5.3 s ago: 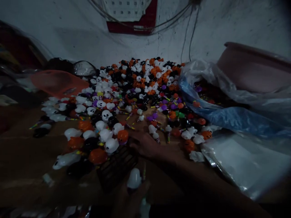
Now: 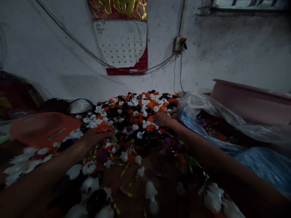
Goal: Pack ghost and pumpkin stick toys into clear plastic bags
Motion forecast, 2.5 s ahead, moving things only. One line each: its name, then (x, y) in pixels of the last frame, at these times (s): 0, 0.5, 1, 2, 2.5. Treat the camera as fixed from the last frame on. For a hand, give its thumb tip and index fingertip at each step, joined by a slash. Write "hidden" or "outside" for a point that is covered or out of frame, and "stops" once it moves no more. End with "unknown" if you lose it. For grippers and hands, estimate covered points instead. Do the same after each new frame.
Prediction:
orange pumpkin stick toy: (151, 119) (149, 124) (152, 128) outside outside
white ghost stick toy: hidden hidden (132, 140) outside hidden
left hand: (115, 133)/(113, 132) (118, 135)/(116, 134) (123, 144)/(133, 136) outside unknown
right hand: (154, 120)/(157, 118) (151, 122)/(154, 121) (131, 148)/(136, 146) outside outside

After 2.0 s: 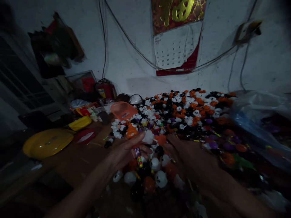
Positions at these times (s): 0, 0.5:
orange pumpkin stick toy with hat: (132, 131) (139, 136)
orange pumpkin stick toy: (161, 140) (164, 148)
white ghost stick toy: (148, 137) (156, 146)
left hand: (147, 135)/(149, 140) (157, 145)/(158, 143)
right hand: (169, 145)/(167, 146) (169, 155)/(171, 153)

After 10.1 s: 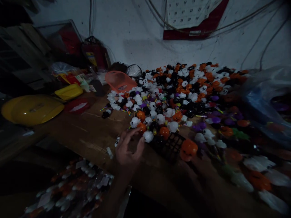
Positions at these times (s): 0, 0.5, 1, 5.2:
orange pumpkin stick toy: hidden (183, 141) (187, 138) (165, 149)
left hand: (143, 138)/(140, 129) (156, 138)/(158, 131) (154, 136)/(158, 132) (169, 150)/(169, 142)

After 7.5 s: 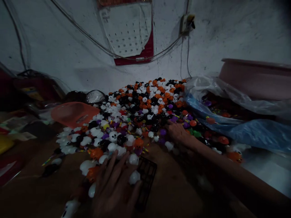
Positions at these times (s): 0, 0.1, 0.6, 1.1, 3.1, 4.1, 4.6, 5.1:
orange pumpkin stick toy: hidden hidden hidden hidden (158, 161) (143, 166) (140, 174) (140, 174)
left hand: (133, 179)/(136, 165) (133, 181)/(135, 164) (113, 182)/(117, 167) unknown

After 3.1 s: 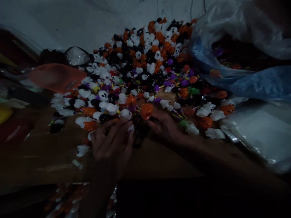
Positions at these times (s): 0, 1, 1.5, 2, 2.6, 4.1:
orange pumpkin stick toy: (146, 111) (131, 116) (128, 121) stops
white skull stick toy: hidden hidden hidden hidden (168, 98) (141, 113)
left hand: (130, 132)/(130, 121) (124, 133)/(118, 116) (103, 124)/(99, 104) (136, 118)/(137, 107) (134, 120)/(131, 113) (128, 116)/(129, 102)
right hand: (146, 121)/(143, 119) (136, 123)/(134, 120) (134, 125)/(132, 120) (135, 125)/(136, 119) (177, 108)/(176, 106) (143, 120)/(142, 116)

